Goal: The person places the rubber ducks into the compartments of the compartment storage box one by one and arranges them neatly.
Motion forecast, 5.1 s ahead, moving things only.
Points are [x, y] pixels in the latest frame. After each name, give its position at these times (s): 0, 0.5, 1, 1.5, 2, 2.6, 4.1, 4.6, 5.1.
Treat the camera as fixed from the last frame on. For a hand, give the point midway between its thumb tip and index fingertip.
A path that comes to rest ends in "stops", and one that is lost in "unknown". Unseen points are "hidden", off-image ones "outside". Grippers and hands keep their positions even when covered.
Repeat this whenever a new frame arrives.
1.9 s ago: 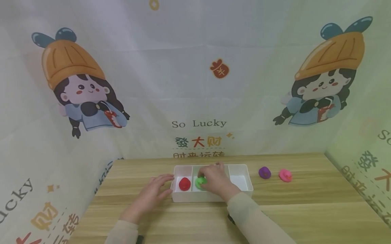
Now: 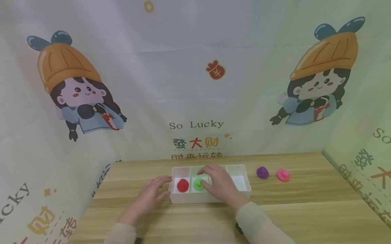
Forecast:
right hand: [194, 174] [200, 176] [205, 175] [210, 175] [216, 174] [222, 173] [238, 172] [245, 172] [251, 172]

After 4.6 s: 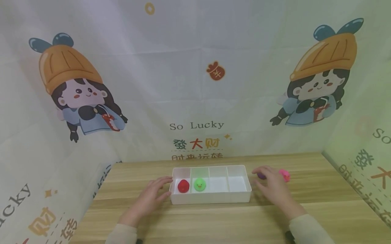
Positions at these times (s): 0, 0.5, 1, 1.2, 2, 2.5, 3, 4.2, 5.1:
right hand: [245, 173] [252, 172] [257, 170] [259, 169] [265, 168] [269, 170] [272, 171] [273, 172] [267, 170]

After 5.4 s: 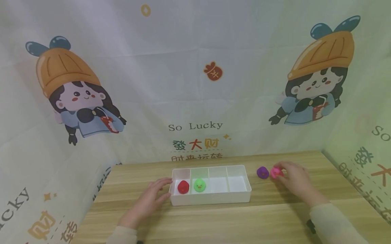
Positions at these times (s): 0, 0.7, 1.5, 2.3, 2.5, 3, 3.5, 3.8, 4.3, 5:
pink rubber duck: [276, 173] [267, 171] [257, 170] [240, 172] [236, 173] [226, 173] [221, 176] [220, 178] [219, 181] [218, 184]
right hand: [264, 168] [256, 165] [247, 166] [231, 168] [227, 169] [218, 169] [212, 173] [211, 175] [211, 177] [211, 180]

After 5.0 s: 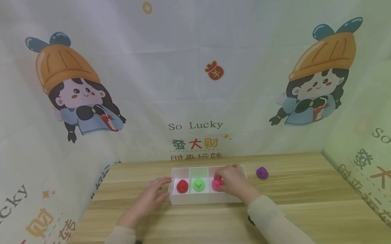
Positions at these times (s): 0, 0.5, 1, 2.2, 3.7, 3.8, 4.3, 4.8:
right hand: [210, 180] [211, 182] [211, 174] [232, 164] [250, 169] stops

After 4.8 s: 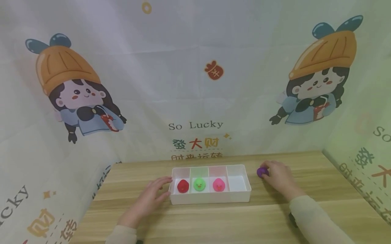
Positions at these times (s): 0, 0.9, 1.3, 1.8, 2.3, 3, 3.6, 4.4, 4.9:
purple rubber duck: [262, 172] [261, 172] [258, 171] [256, 169] [252, 169] [246, 170] [240, 173] [237, 179] [236, 182]
right hand: [252, 168] [251, 167] [248, 165] [245, 165] [241, 165] [235, 166] [230, 170] [227, 176] [227, 178]

